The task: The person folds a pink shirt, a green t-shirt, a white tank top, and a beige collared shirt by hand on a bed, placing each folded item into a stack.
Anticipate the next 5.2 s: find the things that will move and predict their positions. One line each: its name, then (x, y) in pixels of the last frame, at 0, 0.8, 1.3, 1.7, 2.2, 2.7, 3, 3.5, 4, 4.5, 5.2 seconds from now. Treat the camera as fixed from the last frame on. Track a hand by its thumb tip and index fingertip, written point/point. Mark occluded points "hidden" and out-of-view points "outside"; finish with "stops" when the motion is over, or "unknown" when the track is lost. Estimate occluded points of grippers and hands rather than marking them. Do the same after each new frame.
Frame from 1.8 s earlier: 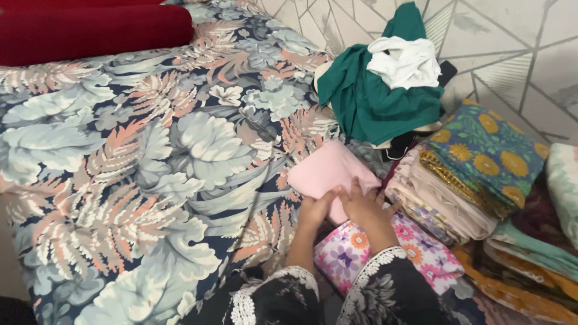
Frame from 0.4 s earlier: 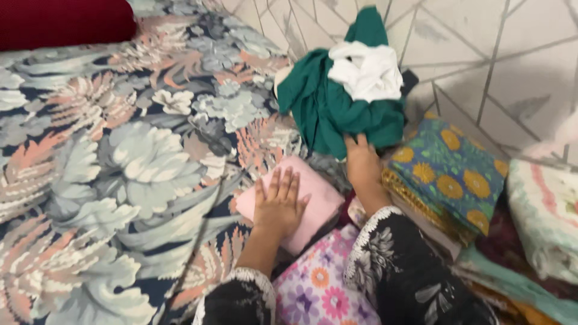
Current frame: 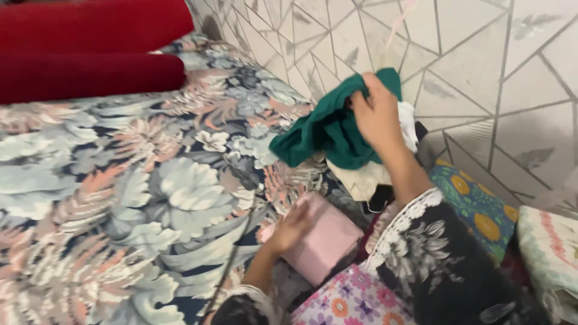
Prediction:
green t-shirt: (336, 125) outside outside outside outside outside outside hidden outside outside outside
left hand: (313, 220)/(305, 199) outside unknown
right hand: (358, 91)/(355, 89) (28, 218)/(75, 104) (52, 104)/(34, 67) unknown

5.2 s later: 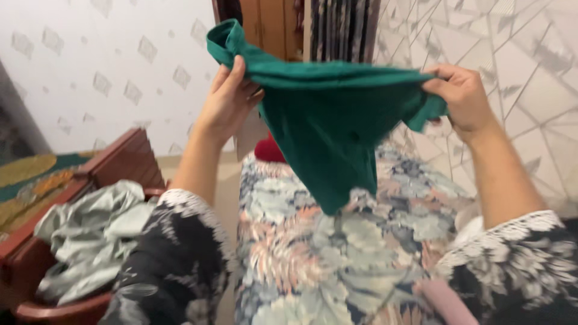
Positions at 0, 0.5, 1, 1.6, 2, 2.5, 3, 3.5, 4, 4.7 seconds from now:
green t-shirt: (330, 122) (242, 293) (237, 312) (262, 279) (199, 263) (252, 233) (292, 174) (322, 260) (327, 245) (323, 237)
left hand: (231, 61)/(242, 58) (113, 269)/(128, 261) outside (170, 316)/(172, 308) (117, 224)/(112, 223) (158, 181)/(155, 178) (165, 170)/(170, 164) (199, 313)/(205, 312) (221, 242)/(210, 246) (220, 262)/(203, 245)
right hand: (424, 88)/(415, 87) outside (234, 294)/(223, 298) (178, 321)/(176, 293) (307, 271)/(298, 246) (371, 203)/(369, 195) (414, 194)/(408, 180) (436, 280)/(421, 270) (416, 230)/(425, 226) (287, 243)/(288, 225)

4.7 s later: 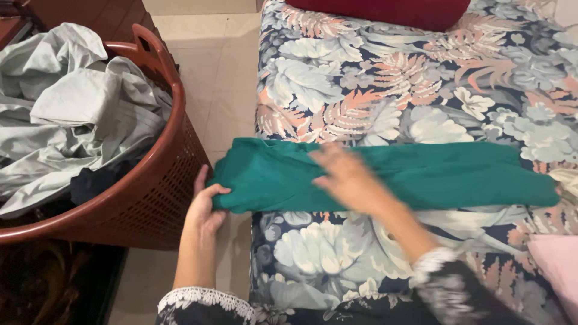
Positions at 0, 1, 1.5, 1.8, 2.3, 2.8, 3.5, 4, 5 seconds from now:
green t-shirt: (379, 176) (397, 175) (387, 177) (387, 177) (373, 176) (404, 180) (395, 184) outside outside
left hand: (226, 193)/(204, 164) (322, 176)/(306, 163) (351, 178)/(349, 159) (352, 184)/(337, 181) (376, 198)/(338, 152) (421, 202)/(411, 159) (390, 196)/(366, 182) outside outside
right hand: (324, 179)/(326, 152) (340, 165)/(359, 146) (374, 162)/(368, 161) (385, 171)/(399, 151) (380, 164)/(365, 162) (427, 173)/(434, 154) (422, 192)/(426, 190) outside (559, 263)/outside

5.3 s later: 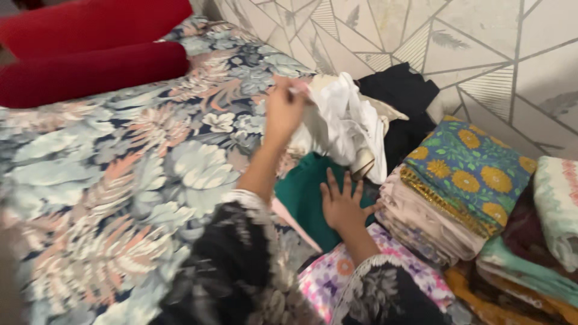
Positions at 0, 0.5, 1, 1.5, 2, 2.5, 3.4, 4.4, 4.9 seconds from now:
white tank top: (341, 122) (97, 119) (146, 227) (90, 283) (59, 284) (59, 282) outside outside outside
left hand: (301, 93)/(300, 91) outside outside outside outside outside unknown
right hand: (322, 189)/(330, 170) (214, 194)/(251, 152) (121, 153)/(168, 132) (111, 178)/(127, 177) (89, 156)/(72, 158) outside unknown

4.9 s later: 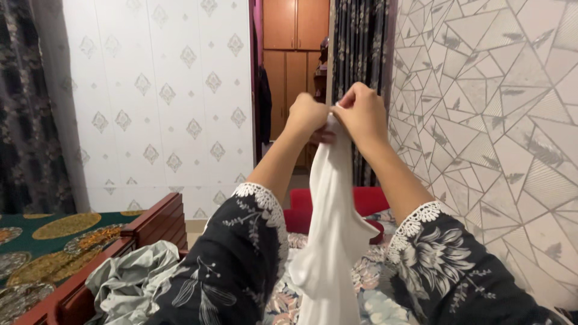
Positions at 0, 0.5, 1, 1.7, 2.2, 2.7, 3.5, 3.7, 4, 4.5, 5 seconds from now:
white tank top: (330, 226) (329, 243) (312, 222) (305, 196) (308, 203) (336, 197) (334, 180) (332, 181) (332, 196) (331, 220) (313, 231)
left hand: (325, 110)/(316, 110) (333, 130)/(331, 124) (292, 81)/(289, 80) (273, 55)/(271, 48) (254, 61)/(249, 57) (243, 64)/(239, 63) (248, 79)/(242, 79) (245, 80)/(239, 81) (244, 81)/(238, 76) (278, 214)/(298, 218) (269, 165)/(268, 171)
right hand: (337, 105)/(347, 104) (335, 117)/(335, 114) (350, 227)/(345, 214) (313, 204)/(305, 191) (324, 194)/(326, 189) (367, 148)/(366, 148) (377, 141)/(370, 137) (373, 142)/(369, 135) (376, 147)/(374, 136) (339, 144)/(341, 135) (376, 171)/(377, 161)

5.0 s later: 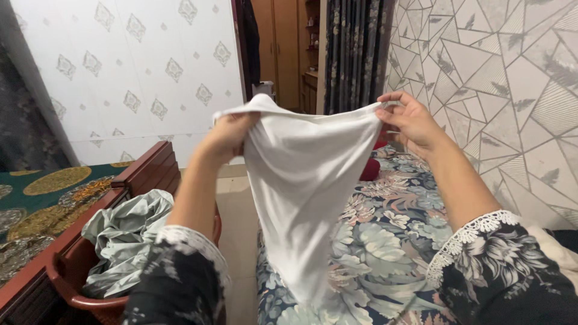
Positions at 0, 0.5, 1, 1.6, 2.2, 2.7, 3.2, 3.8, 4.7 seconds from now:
white tank top: (307, 181) (308, 205) (342, 217) (311, 209) (328, 182) (337, 172) (333, 165) (336, 229) (341, 188)
left hand: (254, 109)/(255, 116) (260, 119)/(249, 127) (312, 131)/(316, 136) (211, 98)/(222, 95) (192, 109)/(194, 99) (177, 100)/(177, 91) (184, 98)/(185, 91) (222, 147)/(224, 140) (199, 138)/(212, 145)
right hand: (379, 110)/(381, 99) (342, 115)/(339, 109) (335, 128)/(330, 128) (429, 120)/(428, 109) (464, 96)/(467, 98) (487, 77)/(491, 79) (497, 83)/(499, 85) (440, 136)/(440, 129) (458, 132)/(450, 137)

